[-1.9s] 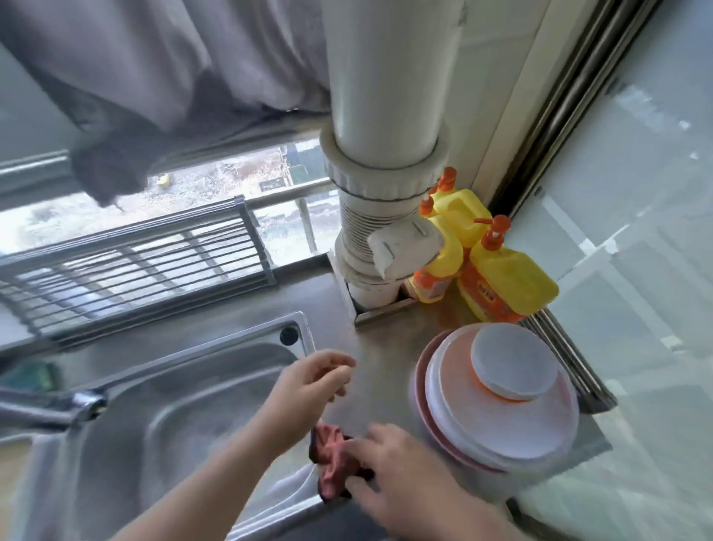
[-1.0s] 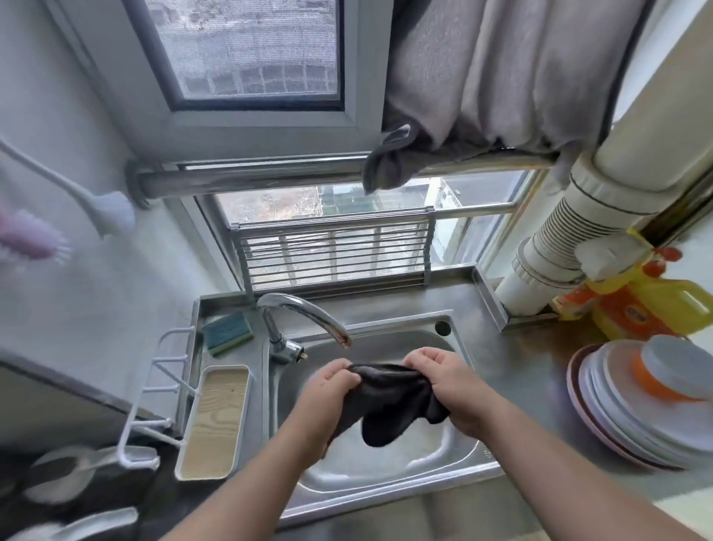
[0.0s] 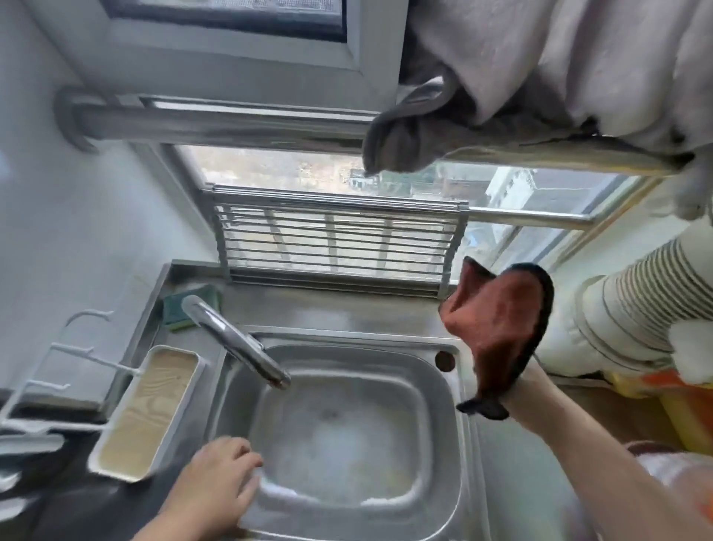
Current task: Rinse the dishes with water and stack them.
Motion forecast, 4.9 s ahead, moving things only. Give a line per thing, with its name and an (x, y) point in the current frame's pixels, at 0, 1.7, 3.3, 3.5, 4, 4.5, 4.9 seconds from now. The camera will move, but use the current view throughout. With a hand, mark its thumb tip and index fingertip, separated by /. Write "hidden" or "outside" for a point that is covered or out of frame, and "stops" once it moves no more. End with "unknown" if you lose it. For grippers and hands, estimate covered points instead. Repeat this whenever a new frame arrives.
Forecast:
red and dark grey dishcloth: (499, 329) (455, 465) (429, 416) (334, 436) (326, 444) (352, 484) (356, 390)
left hand: (255, 491)/(257, 477) (237, 495)/(222, 505) (228, 489)/(245, 469) stops
right hand: (479, 341)/(461, 350) (463, 505)/(458, 469) (367, 419)/(366, 409) (318, 484)/(317, 424) (320, 481)/(313, 425) (353, 487)/(336, 484) (369, 380)/(384, 377)

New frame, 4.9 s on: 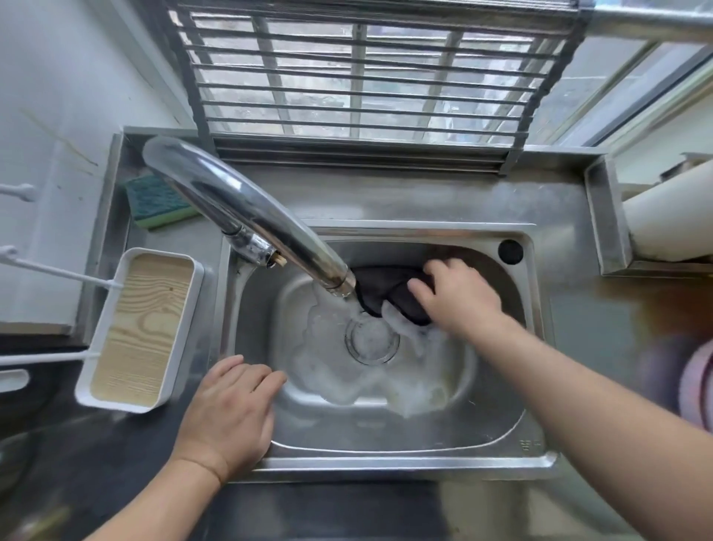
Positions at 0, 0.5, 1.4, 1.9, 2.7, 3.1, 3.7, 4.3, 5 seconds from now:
red and dark grey dishcloth: (396, 292) (339, 294) (333, 380) (423, 380) (289, 401) (303, 366) (304, 374) (395, 388) (387, 341)
left hand: (261, 409)/(273, 387) (263, 406)/(276, 387) (263, 408)/(274, 389) (262, 406)/(272, 389) (263, 406)/(273, 393) (264, 406)/(273, 392) (265, 407)/(274, 392) (361, 426)/(379, 340) (375, 361)/(382, 363)
right hand: (413, 280)/(428, 276) (315, 321)/(322, 298) (341, 380)/(332, 383) (414, 396)/(416, 369) (292, 405)/(295, 386) (305, 374)/(299, 345) (314, 353)/(305, 327) (377, 396)/(366, 397) (401, 347)/(393, 343)

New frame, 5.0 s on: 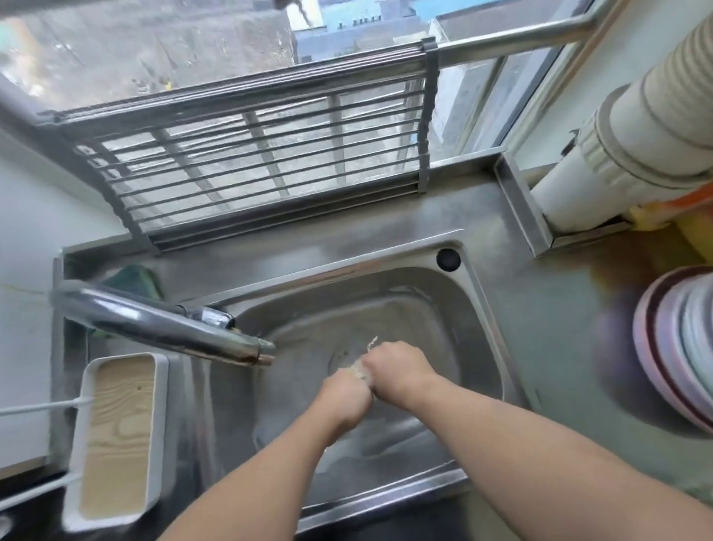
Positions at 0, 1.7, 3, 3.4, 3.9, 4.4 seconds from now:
red and dark grey dishcloth: (363, 373) (343, 376) (301, 352) (303, 418) (397, 344) (347, 360)
left hand: (356, 397)/(364, 395) (341, 400)/(329, 389) (250, 468)/(254, 450) (250, 469)/(255, 447) stops
right hand: (376, 376)/(370, 373) (365, 381)/(358, 360) (268, 358)/(277, 335) (314, 424)/(289, 417) (390, 371)/(409, 362) (340, 367)/(333, 364)

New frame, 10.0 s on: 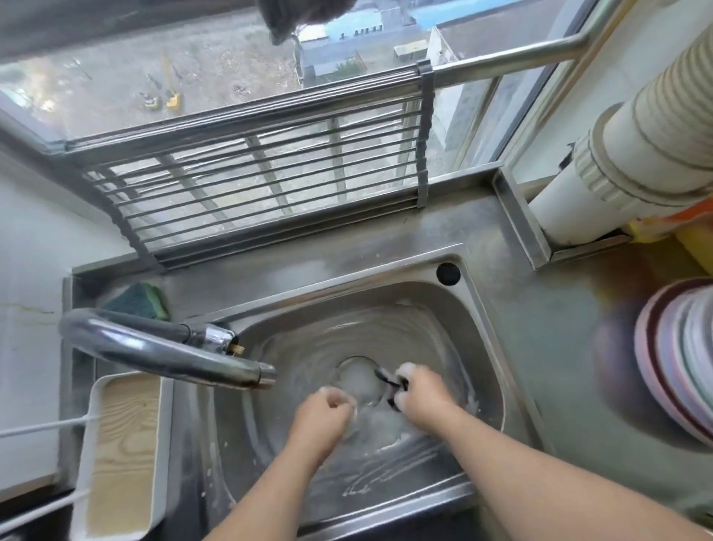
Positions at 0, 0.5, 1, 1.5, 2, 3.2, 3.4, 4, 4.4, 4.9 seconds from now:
red and dark grey dishcloth: (393, 388) (377, 391) (367, 398) (400, 375) (417, 366) (464, 344) (469, 370) (258, 350) (382, 310) (282, 364)
left hand: (344, 416)/(349, 409) (362, 401)/(347, 407) (311, 362)/(309, 358) (362, 364)/(398, 389) (394, 397)/(383, 342) (259, 438)/(272, 414) (258, 436)/(270, 413) (257, 420)/(246, 391) (262, 420)/(254, 393) (265, 418)/(248, 384)
right hand: (406, 398)/(403, 396) (388, 352)/(379, 361) (418, 367)/(421, 363) (365, 359)/(372, 376) (400, 343)/(357, 359) (461, 392)/(438, 343) (453, 377)/(442, 331) (244, 366)/(231, 364) (402, 310)/(397, 292) (264, 380)/(261, 382)

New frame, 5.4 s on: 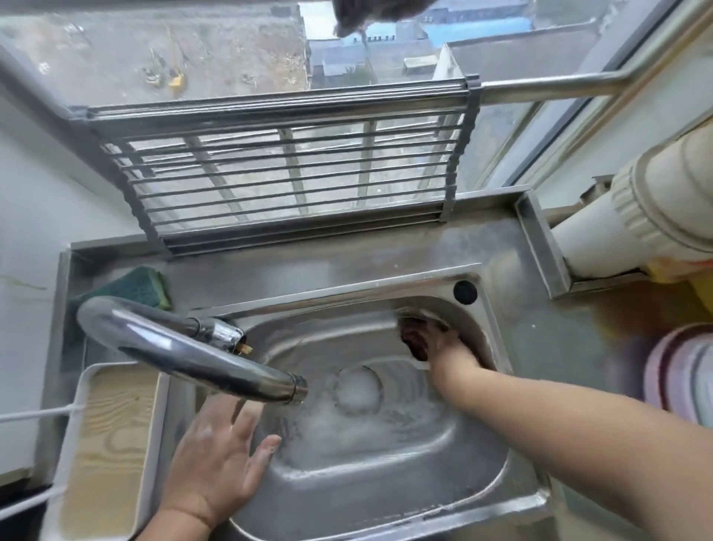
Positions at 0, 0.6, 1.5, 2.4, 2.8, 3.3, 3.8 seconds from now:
red and dark grey dishcloth: (421, 337) (397, 462) hidden (389, 361) (303, 458) (311, 335) (434, 487)
right hand: (432, 357)/(413, 332) (393, 456)/(389, 469) (266, 461)/(256, 436) (388, 380)/(382, 362) (327, 441)/(328, 439) (315, 358)/(307, 355) (426, 481)/(441, 472)

